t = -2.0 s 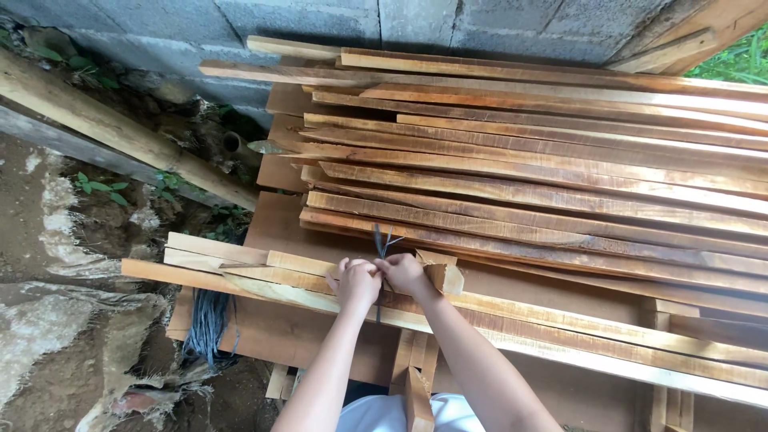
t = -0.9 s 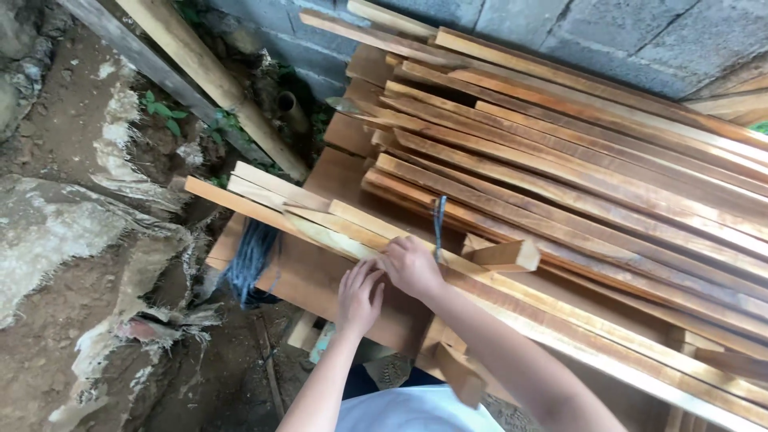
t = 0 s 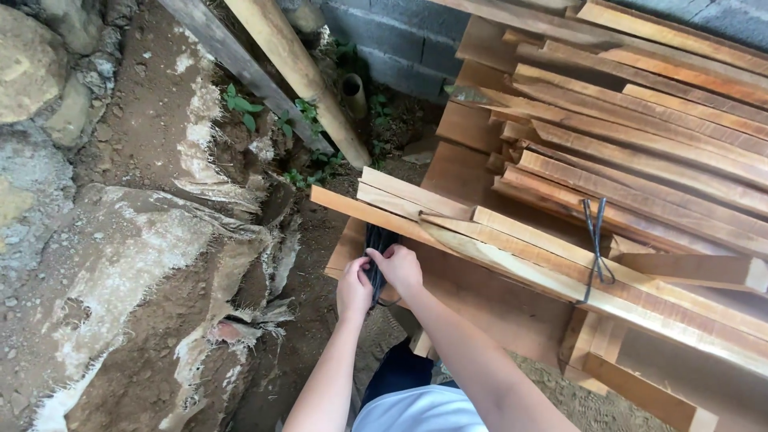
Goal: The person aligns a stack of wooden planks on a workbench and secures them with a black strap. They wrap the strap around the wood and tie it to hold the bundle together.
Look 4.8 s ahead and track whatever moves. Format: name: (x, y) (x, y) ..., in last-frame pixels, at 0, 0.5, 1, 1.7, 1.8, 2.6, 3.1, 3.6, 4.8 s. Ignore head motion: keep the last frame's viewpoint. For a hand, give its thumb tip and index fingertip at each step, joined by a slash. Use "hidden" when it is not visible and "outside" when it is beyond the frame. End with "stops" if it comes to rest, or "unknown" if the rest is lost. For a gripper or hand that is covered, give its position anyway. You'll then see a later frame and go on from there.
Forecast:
black plastic strap: (380, 258) (396, 261) (414, 286) (565, 302) (587, 309) outside outside outside outside
bundle of long wooden planks: (702, 322) (702, 322) (702, 322) (702, 322) (702, 322) (702, 322) (687, 329) (665, 327) (708, 338)
left hand: (361, 272)/(369, 261) (379, 270)/(382, 265) (395, 261)/(391, 261) (395, 264)/(390, 264) (408, 264)/(401, 265) outside (765, 389)/outside (745, 389)/outside outside
right hand: (371, 254)/(385, 262) (390, 273)/(389, 272) (411, 271)/(407, 266) (537, 256)/(527, 256) (567, 264)/(555, 265) outside/(761, 361) outside outside outside

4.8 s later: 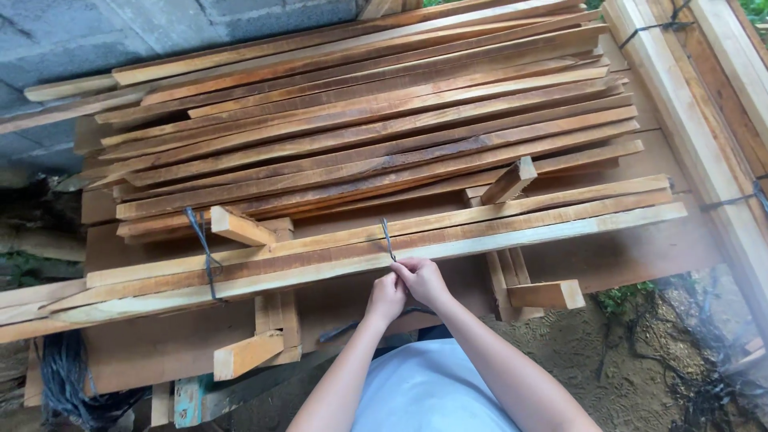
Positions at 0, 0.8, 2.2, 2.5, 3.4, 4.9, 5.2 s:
black plastic strap: (397, 270) (424, 288) (431, 267) (439, 252) (432, 243) (431, 224) (448, 217)
left hand: (402, 279)/(406, 288) (390, 220)/(387, 218) (427, 207)/(423, 192) (418, 212)/(426, 193) (421, 223)/(423, 222) (421, 208)/(424, 212) (430, 201)/(431, 207)
right hand: (392, 266)/(389, 265) (417, 270)/(416, 279) (428, 273)/(430, 289) (440, 254)/(439, 250) (430, 214)/(429, 217) (432, 226)/(429, 226) (448, 221)/(441, 220)

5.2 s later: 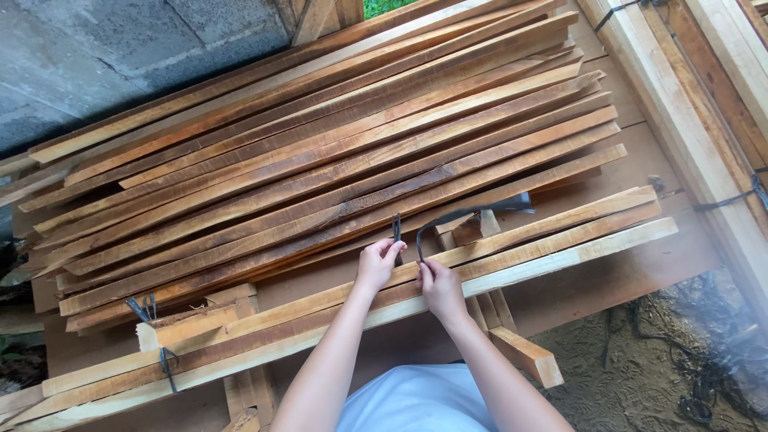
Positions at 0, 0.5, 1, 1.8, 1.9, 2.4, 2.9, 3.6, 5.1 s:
black plastic strap: (421, 260) (399, 246) (399, 249) (396, 251) (397, 253) (402, 258) (401, 249) (405, 266) (406, 249)
right hand: (421, 268)/(414, 267) (400, 258)/(399, 264) (396, 253)/(394, 260) (404, 259)/(402, 250) (405, 260)/(399, 252) (410, 268)/(404, 262) (404, 253)/(400, 258) (407, 284)/(411, 289) (411, 258)/(411, 273)

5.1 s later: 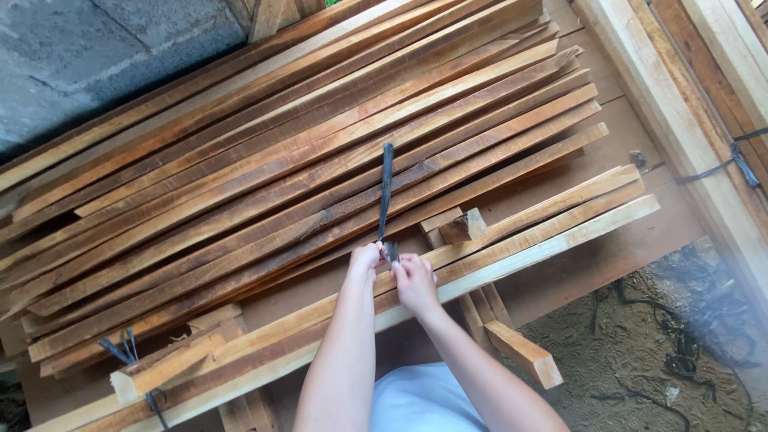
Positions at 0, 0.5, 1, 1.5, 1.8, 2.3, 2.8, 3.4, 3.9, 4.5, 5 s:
black plastic strap: (388, 252) (385, 267) (390, 269) (391, 267) (384, 267) (385, 265) (389, 271) (386, 267) (379, 254) (378, 246) (382, 252)
left hand: (380, 242)/(383, 248) (373, 241)/(381, 248) (399, 273)/(397, 267) (384, 239)/(391, 248) (377, 243)/(386, 246) (379, 240)/(390, 246) (392, 268)/(393, 267) (391, 264)/(388, 264) (377, 251)/(376, 256) (377, 245)/(378, 250) (375, 262)/(381, 254)
right hand: (393, 265)/(394, 281) (390, 293)/(393, 296) (392, 291)/(395, 291) (392, 290)/(394, 291) (392, 289)/(394, 290) (393, 288)/(394, 288) (392, 289)/(394, 288) (392, 291)/(393, 290) (384, 257)/(378, 261) (376, 259)/(378, 258) (379, 253)/(385, 268)

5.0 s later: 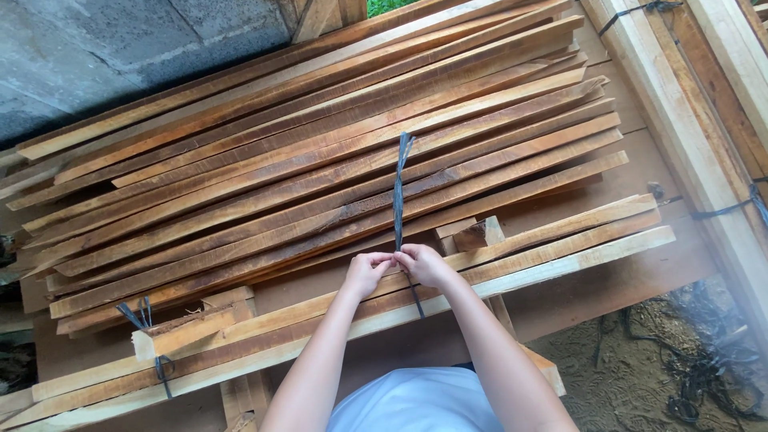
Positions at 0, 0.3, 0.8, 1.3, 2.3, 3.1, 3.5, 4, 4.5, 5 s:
black plastic strap: (397, 256) (399, 259) (402, 259) (399, 259) (402, 263) (404, 275) stops
left hand: (390, 265)/(396, 258) (392, 270)/(394, 267) (401, 263)/(399, 260) (397, 266)/(398, 264) (398, 262)/(400, 261) (407, 254)/(403, 261) (395, 247)/(403, 258) (396, 246)/(404, 252) (394, 244)/(401, 250) (403, 237)/(406, 246)
right hand: (395, 255)/(399, 271) (400, 251)/(398, 265) (398, 256)/(399, 259) (406, 265)/(397, 261) (404, 267)/(402, 244) (407, 293)/(413, 288) (402, 286)/(406, 293) (399, 274)/(404, 279) (405, 299)/(413, 300) (401, 262)/(402, 259)

